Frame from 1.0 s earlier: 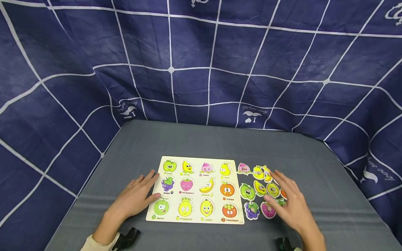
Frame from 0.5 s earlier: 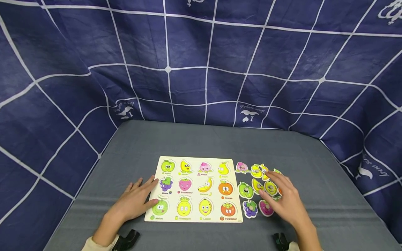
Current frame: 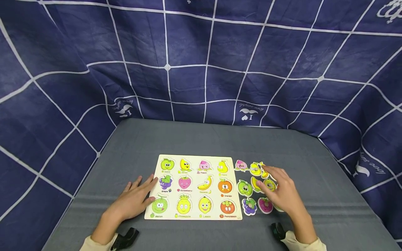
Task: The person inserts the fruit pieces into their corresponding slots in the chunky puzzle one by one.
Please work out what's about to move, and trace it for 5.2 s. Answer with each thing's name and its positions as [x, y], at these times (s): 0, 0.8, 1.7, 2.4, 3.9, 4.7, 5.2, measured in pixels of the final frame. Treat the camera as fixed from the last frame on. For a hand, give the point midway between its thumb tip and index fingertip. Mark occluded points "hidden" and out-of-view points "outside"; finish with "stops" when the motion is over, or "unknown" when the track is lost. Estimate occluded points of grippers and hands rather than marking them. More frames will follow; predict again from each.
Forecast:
green apple puzzle piece: [245, 188] [245, 188] [245, 188] [244, 187] [240, 182] [225, 178] [215, 176]
right hand: [259, 178] [251, 183] [246, 191] [245, 190] [243, 185] [227, 180] [217, 178]

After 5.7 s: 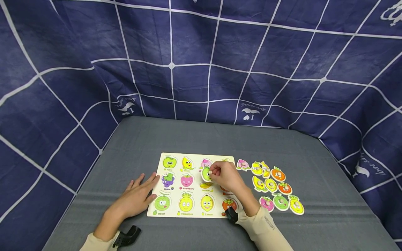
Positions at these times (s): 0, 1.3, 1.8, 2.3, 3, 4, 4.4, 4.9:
green apple puzzle piece: [208, 174] [188, 171] [185, 168] [182, 166] [177, 164] [172, 163] stops
right hand: [209, 177] [189, 172] [185, 170] [181, 168] [177, 165] [172, 164] stops

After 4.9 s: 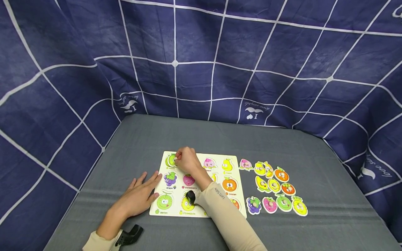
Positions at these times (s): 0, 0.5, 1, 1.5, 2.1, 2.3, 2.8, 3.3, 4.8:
right hand: [174, 161] [172, 162] [171, 162] [170, 162] [171, 160] [174, 159] [183, 157] [197, 159] [252, 176]

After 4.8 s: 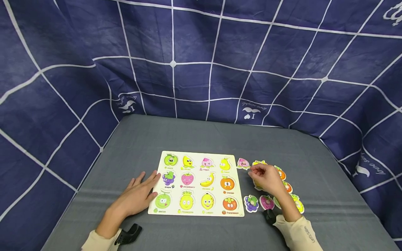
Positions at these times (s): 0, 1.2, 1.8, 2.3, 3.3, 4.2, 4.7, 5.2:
yellow mango puzzle piece: [258, 185] [258, 185] [259, 182] [259, 182] [259, 182] [258, 181] [253, 176] [243, 173]
right hand: [249, 175] [262, 184] [260, 185] [260, 186] [259, 186] [260, 185] [254, 181] [245, 176]

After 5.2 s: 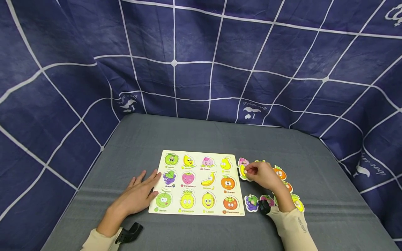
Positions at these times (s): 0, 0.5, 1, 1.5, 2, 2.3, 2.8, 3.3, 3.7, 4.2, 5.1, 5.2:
yellow mango puzzle piece: [244, 172] [239, 169] [229, 166] [223, 164] [215, 164] [212, 164] [207, 163] [201, 162] [196, 161] [192, 160] [188, 159] [188, 159]
right hand: [245, 176] [238, 173] [230, 170] [223, 168] [214, 167] [211, 167] [205, 166] [200, 165] [195, 164] [189, 163] [186, 162] [186, 162]

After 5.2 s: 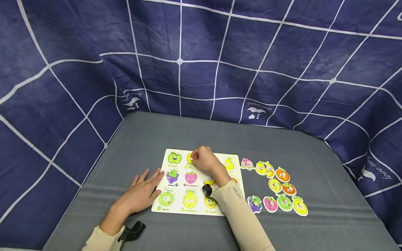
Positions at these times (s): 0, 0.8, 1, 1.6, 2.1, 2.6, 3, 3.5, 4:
right hand: [189, 162] [190, 162] [190, 162] [196, 160] [202, 160] [212, 160] [219, 161] [228, 162] [238, 162]

